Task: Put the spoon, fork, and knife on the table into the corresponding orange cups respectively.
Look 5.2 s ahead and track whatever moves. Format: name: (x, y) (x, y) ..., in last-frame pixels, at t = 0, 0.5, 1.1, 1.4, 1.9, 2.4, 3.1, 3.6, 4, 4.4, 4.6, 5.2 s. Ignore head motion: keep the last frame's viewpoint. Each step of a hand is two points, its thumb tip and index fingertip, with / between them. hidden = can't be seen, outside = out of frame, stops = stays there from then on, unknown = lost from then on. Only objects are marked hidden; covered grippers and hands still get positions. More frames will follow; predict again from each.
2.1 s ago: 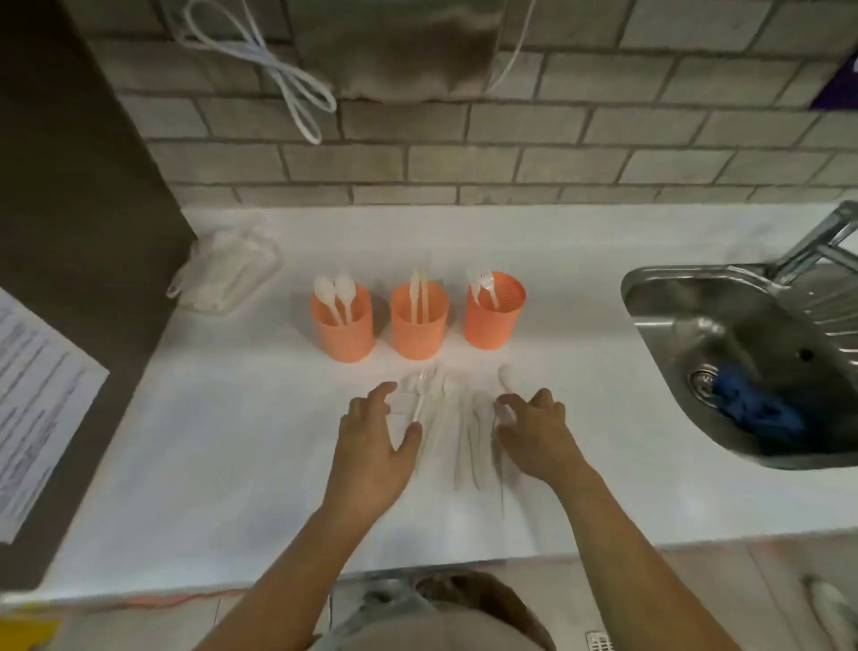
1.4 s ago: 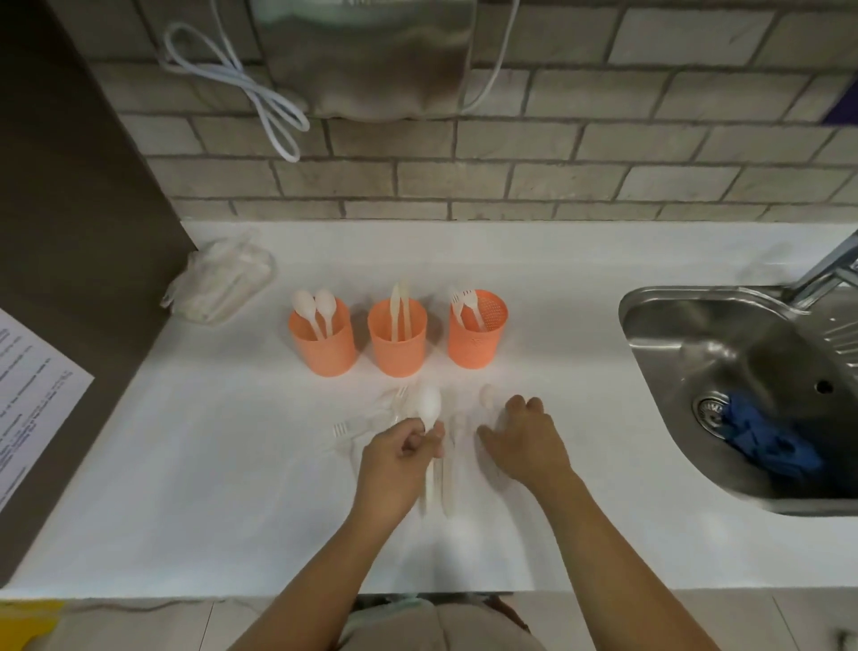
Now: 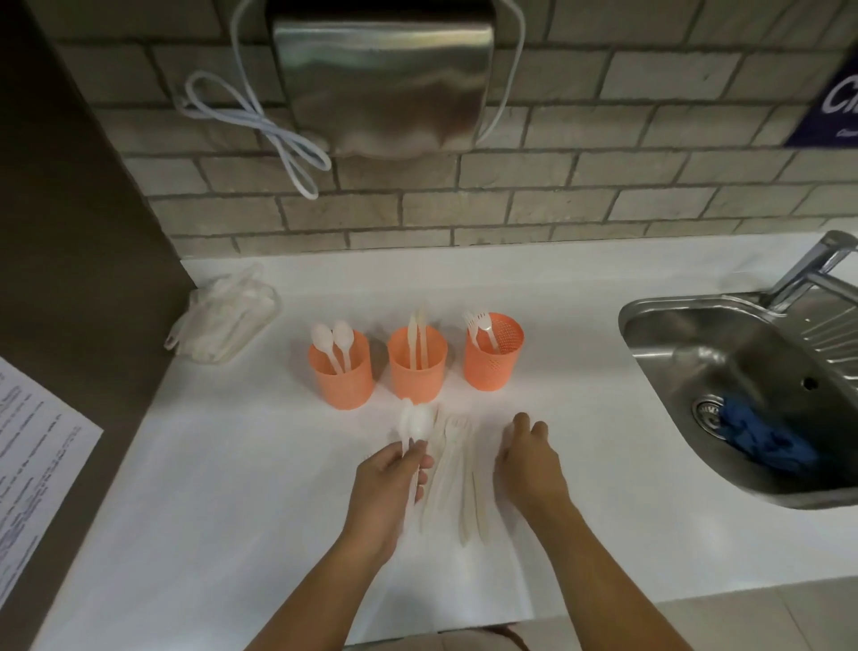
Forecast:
white plastic spoons: (414, 446) (406, 432) (382, 428) (368, 405) (321, 312) (330, 331) (329, 342) (329, 342) hidden hidden hidden hidden
white plastic spoon: (509, 438) (441, 447) (406, 428) (386, 405) (339, 315) (347, 327) (345, 346) (345, 346) hidden hidden hidden hidden
white plastic spoon: hidden hidden hidden hidden (358, 416) (358, 416) (358, 416) (395, 417) (360, 357) (327, 335) (340, 340) (342, 349)
bunch of cream plastic knives: (472, 499) (472, 499) (472, 499) (472, 499) (472, 499) (472, 499) (472, 499) (472, 499) (472, 499) (472, 499) (456, 503) (442, 452)
left hand: (422, 441)/(432, 457) (409, 435)/(427, 436) (390, 425)/(409, 425) (373, 408)/(393, 404) (319, 298)/(315, 273) (312, 305)/(316, 306) (370, 401)/(371, 397) (382, 426)/(385, 417) (356, 375)/(357, 368) (321, 348)/(308, 327) (338, 351)/(316, 321) (449, 472)/(443, 467)
right hand: (517, 445)/(515, 439) (444, 416)/(440, 409) (416, 397)/(406, 377) (385, 372)/(375, 375) (335, 284)/(320, 283) (356, 294)/(338, 287) (417, 378)/(416, 388) (382, 503)/(396, 515) (423, 411)/(425, 408) (449, 450)/(475, 441) (454, 457)/(470, 442) (439, 427)/(442, 434)

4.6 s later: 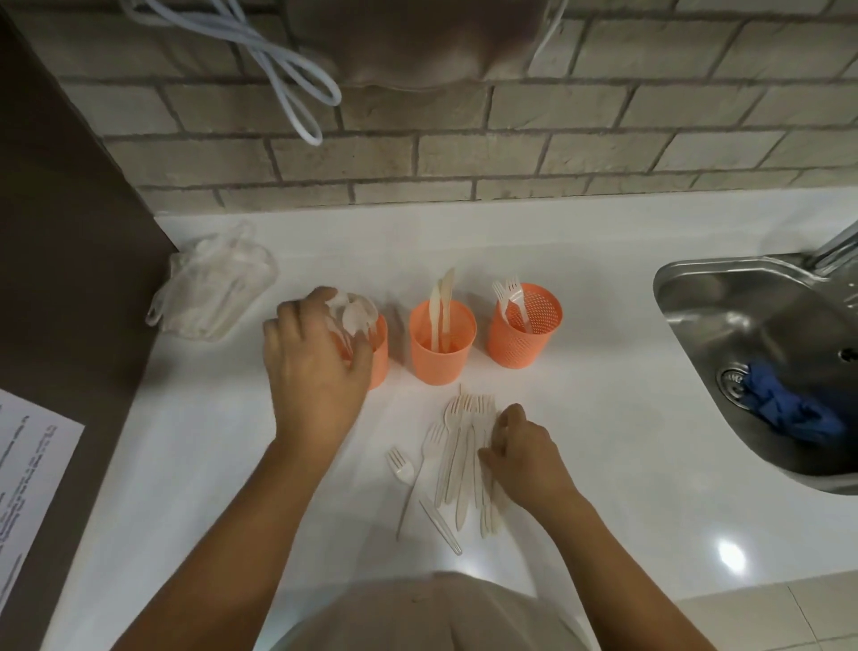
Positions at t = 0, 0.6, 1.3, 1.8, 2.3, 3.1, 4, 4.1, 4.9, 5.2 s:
bunch of cream plastic knives: (488, 497) (480, 451) (424, 419) (451, 420) (482, 429) (489, 428) (532, 443) (547, 451) (483, 391) (486, 350)
white plastic fork: hidden (499, 486) (501, 424) (512, 414) (523, 429) (546, 424) (579, 422) (575, 421) (575, 333) (555, 324)
left hand: (356, 337)/(328, 301) (486, 473)/(479, 466) (414, 445)/(428, 456) (437, 442)/(446, 456) (471, 482)/(461, 444) (438, 515)/(450, 473) (528, 446)/(510, 460) (558, 454)/(541, 452) (476, 366)/(493, 407) (490, 340)/(514, 349)
right hand: (484, 446)/(500, 430) (473, 421)/(477, 430) (510, 449)/(518, 453) (506, 444)/(525, 455) (529, 462)/(544, 479) (532, 460)/(558, 476) (561, 457)/(558, 466) (557, 457)/(550, 467) (560, 359)/(547, 380) (533, 348)/(517, 361)

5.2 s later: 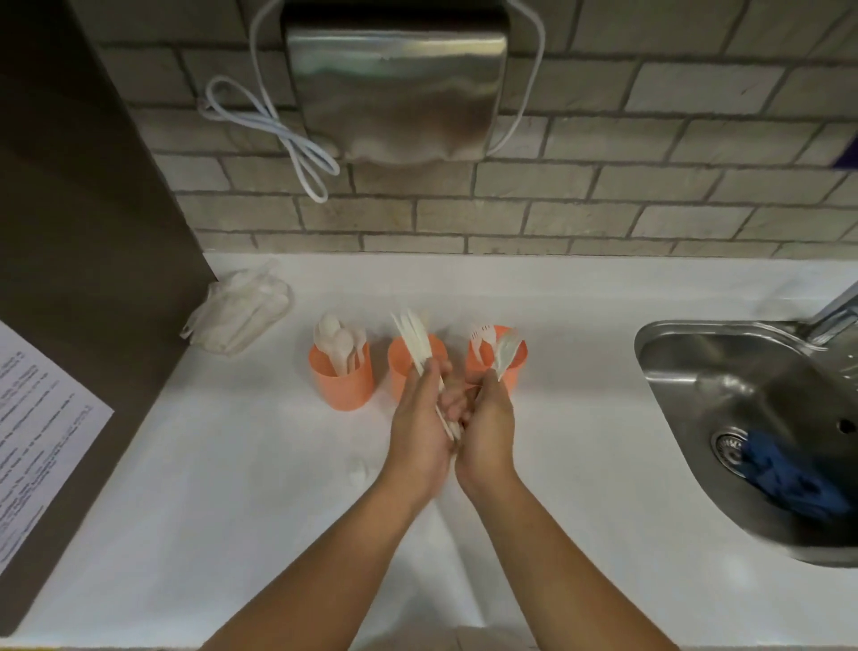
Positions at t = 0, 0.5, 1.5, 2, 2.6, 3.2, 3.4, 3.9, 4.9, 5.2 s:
bunch of cream plastic knives: (425, 365) (412, 293) (412, 343) stops
white plastic fork: (505, 357) (529, 262) (475, 338) (475, 338) (475, 338) hidden hidden hidden hidden hidden
white plastic forks: (359, 479) (359, 479) (359, 479) (379, 466) (431, 379) (493, 305) (497, 336) (482, 344) stops
pair of white plastic forks: (424, 454) (424, 454) (424, 454) (433, 435) (508, 373) (531, 318) (494, 355) (497, 362) (508, 317) (510, 327)
cream plastic knife: hidden hidden (485, 327) (485, 327) (485, 327) hidden hidden hidden (461, 275) (421, 316)
left hand: (434, 360)/(452, 368) (413, 303)/(420, 287) (383, 374)/(374, 369) (390, 481)/(373, 451) (439, 396)/(431, 377) (497, 306)/(486, 273) (498, 315)/(492, 286) (500, 310)/(501, 291) (447, 223)/(448, 212) (419, 268)/(423, 258)
right hand: (481, 374)/(466, 384) (522, 289)/(505, 284) (436, 423)/(424, 415) (437, 474)/(432, 444) (493, 385)/(495, 379) (532, 320)/(530, 325) (520, 330)/(523, 318) (500, 330)/(509, 311) (514, 298)/(521, 306) (512, 319)/(519, 314)

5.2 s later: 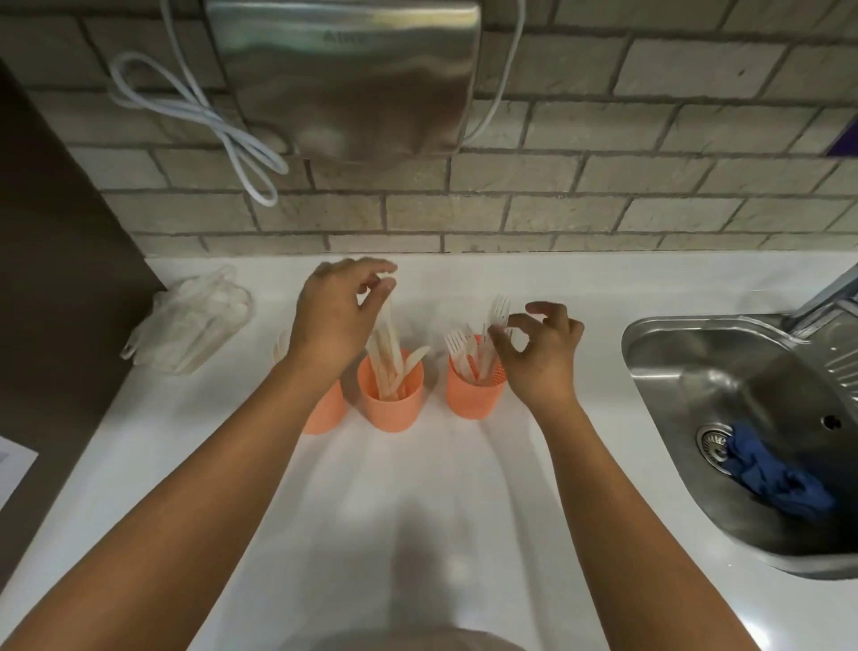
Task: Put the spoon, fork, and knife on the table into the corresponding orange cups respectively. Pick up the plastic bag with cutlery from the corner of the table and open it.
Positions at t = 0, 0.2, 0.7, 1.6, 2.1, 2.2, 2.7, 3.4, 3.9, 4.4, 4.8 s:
clear plastic bag of cutlery: (190, 322) (190, 322) (190, 322) (166, 322) (200, 313) (206, 311) (198, 373) (298, 578) (436, 568) (460, 557) (460, 553)
pair of white plastic forks: (492, 338) (491, 362) stops
cream plastic knife: (391, 336) (393, 360) hidden hidden hidden hidden hidden hidden hidden hidden hidden
left hand: (388, 281)/(392, 268) (394, 335)/(389, 309) (402, 413)/(406, 394) (93, 327)/(68, 304) (157, 342)/(135, 295) (169, 348)/(147, 304) (157, 435)/(164, 412) (239, 584)/(221, 537) (393, 559)/(403, 554) (427, 526)/(433, 510) (419, 496)/(420, 483)
right hand: (494, 331)/(502, 324) (488, 344)/(517, 307) (485, 383)/(515, 336) (123, 325)/(154, 271) (156, 349)/(167, 318) (167, 360)/(169, 332) (185, 443)/(180, 411) (295, 616)/(293, 561) (477, 574)/(469, 570) (520, 542)/(519, 529) (522, 540)/(518, 522)

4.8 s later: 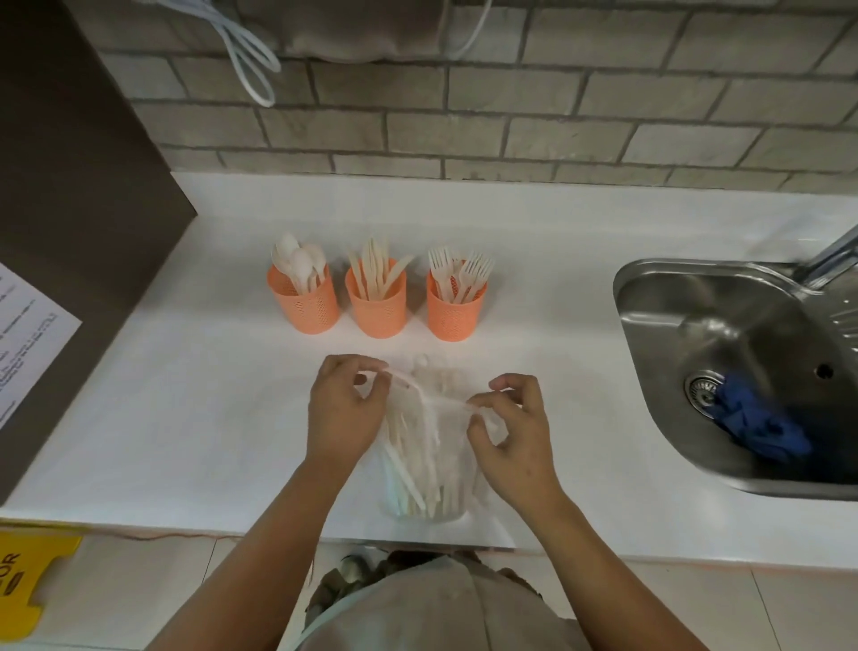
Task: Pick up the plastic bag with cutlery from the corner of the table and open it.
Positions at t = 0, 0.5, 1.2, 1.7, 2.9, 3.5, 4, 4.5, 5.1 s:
clear plastic bag of cutlery: (428, 442) (408, 431) (403, 441) (397, 434) (377, 429) (387, 426) (394, 433) (393, 436) (385, 432)
left hand: (385, 376)/(386, 363) (356, 323)/(360, 312) (373, 342)/(375, 296) (380, 341)/(385, 340) (363, 350)/(369, 348) (335, 360)/(328, 342) (363, 342)/(361, 341) (354, 345)/(352, 359) (355, 351)/(370, 368)
right hand: (471, 418)/(468, 402) (458, 470)/(452, 488) (403, 383)/(404, 372) (449, 354)/(441, 342) (396, 353)/(423, 317) (452, 358)/(439, 362) (437, 377)/(432, 364) (399, 407)/(438, 358) (426, 458)/(436, 421)

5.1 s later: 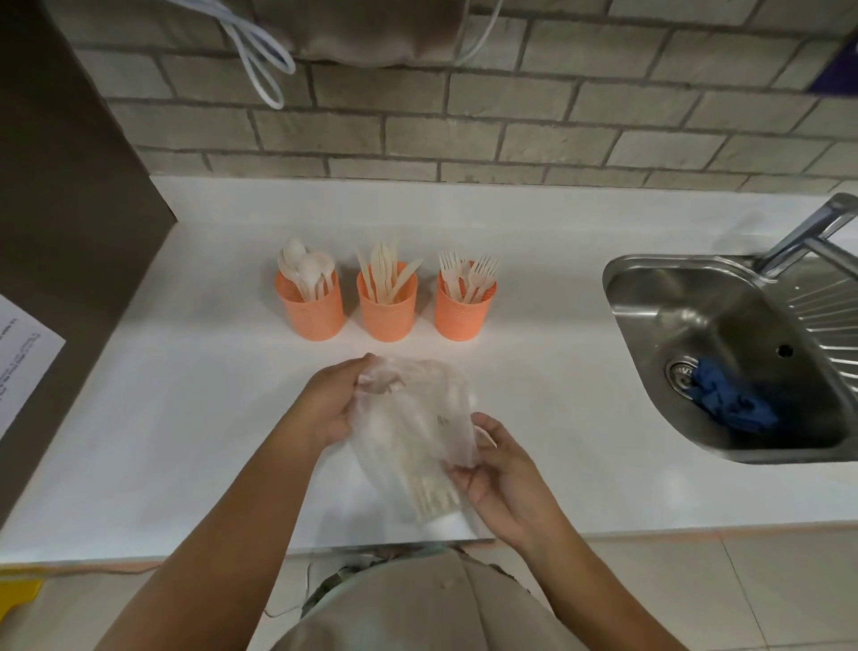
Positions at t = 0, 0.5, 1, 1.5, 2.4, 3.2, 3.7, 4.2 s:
clear plastic bag of cutlery: (414, 434) (426, 435) (421, 432) (426, 431) (416, 427) (387, 428) (390, 420) (396, 434)
left hand: (375, 356)/(390, 371) (437, 459)/(441, 366) (432, 504)/(437, 435) (438, 495)/(411, 477) (345, 449)/(350, 433) (329, 413)/(327, 410) (349, 431)/(381, 422) (341, 403)/(345, 408)
right hand: (460, 456)/(465, 419) (456, 463)/(438, 426) (463, 439)/(462, 416) (458, 433)/(462, 413) (433, 472)/(428, 450) (427, 453)/(432, 427) (415, 437)/(407, 431) (440, 407)/(468, 377)

